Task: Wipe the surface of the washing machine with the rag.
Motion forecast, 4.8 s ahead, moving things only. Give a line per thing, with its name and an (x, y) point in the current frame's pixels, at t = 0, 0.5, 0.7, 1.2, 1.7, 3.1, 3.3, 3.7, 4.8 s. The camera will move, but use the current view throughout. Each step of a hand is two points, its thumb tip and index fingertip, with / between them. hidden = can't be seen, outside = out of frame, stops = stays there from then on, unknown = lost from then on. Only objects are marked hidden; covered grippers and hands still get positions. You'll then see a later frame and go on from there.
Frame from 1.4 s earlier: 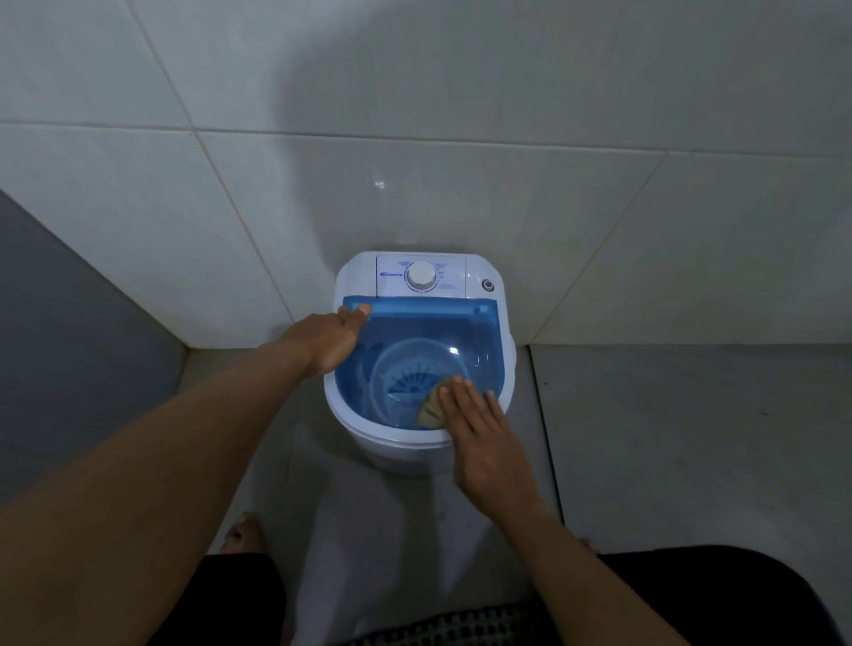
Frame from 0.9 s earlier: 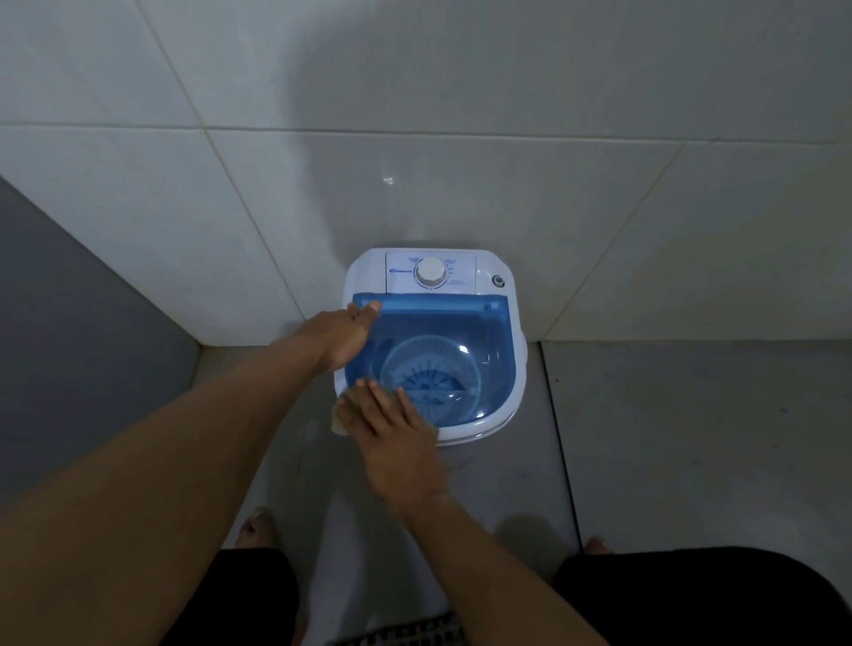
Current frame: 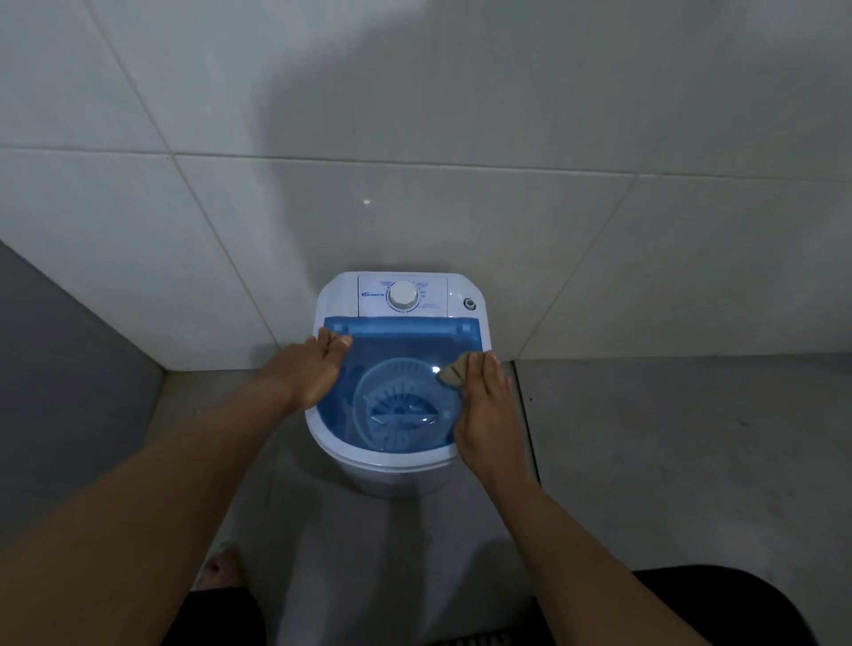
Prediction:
brown rag: (455, 372) (440, 354) (436, 353) (316, 355) (339, 345) (452, 326) (462, 342) (391, 373) (440, 407)
left hand: (348, 333)/(329, 326) (348, 348)/(337, 329) (346, 382)/(337, 363) (342, 415)/(343, 405) (332, 417)/(329, 404) (352, 373)/(340, 351) (353, 362)/(349, 354) (352, 354)/(340, 344) (348, 342)/(341, 338)
right hand: (469, 397)/(477, 358) (454, 387)/(459, 335) (451, 385)/(454, 338) (344, 373)/(321, 331) (373, 364)/(348, 313) (471, 362)/(463, 309) (479, 378)/(475, 326) (418, 411)/(402, 350) (466, 447)/(448, 390)

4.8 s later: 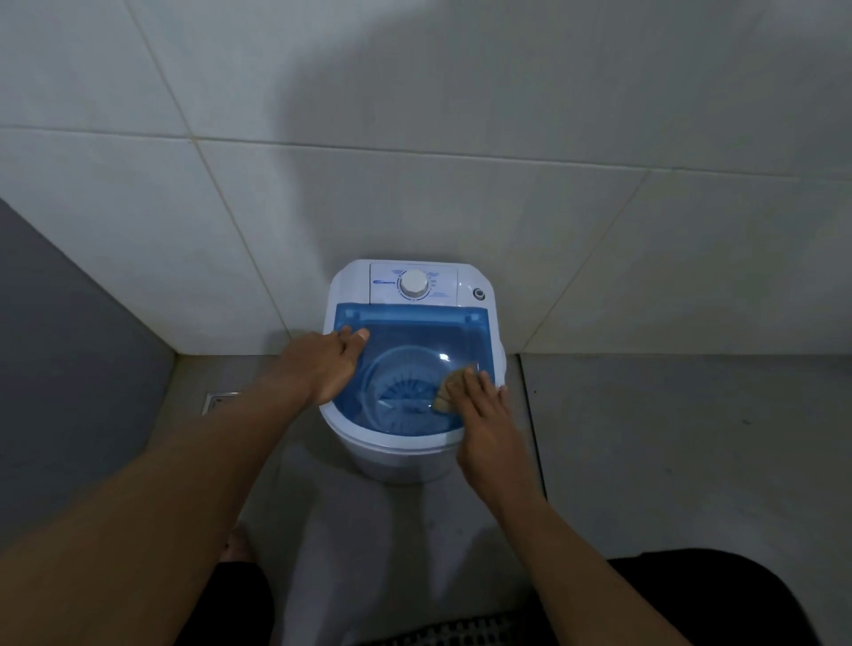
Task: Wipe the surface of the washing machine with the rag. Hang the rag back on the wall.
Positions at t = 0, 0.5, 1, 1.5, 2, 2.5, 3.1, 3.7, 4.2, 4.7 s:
brown rag: (449, 393) (373, 399) (388, 417) (461, 414) (503, 374) (549, 230) hidden hidden hidden hidden
left hand: (361, 327)/(354, 324) (364, 329)/(350, 335) (370, 343)/(358, 331) (412, 378)/(410, 370) (474, 380)/(475, 364) (529, 116)/(514, 102) unknown
right hand: (473, 433)/(457, 377) (372, 433)/(363, 401) (422, 454)/(388, 404) (466, 398)/(459, 381) (511, 325)/(490, 303) (637, 135)/(608, 27) unknown

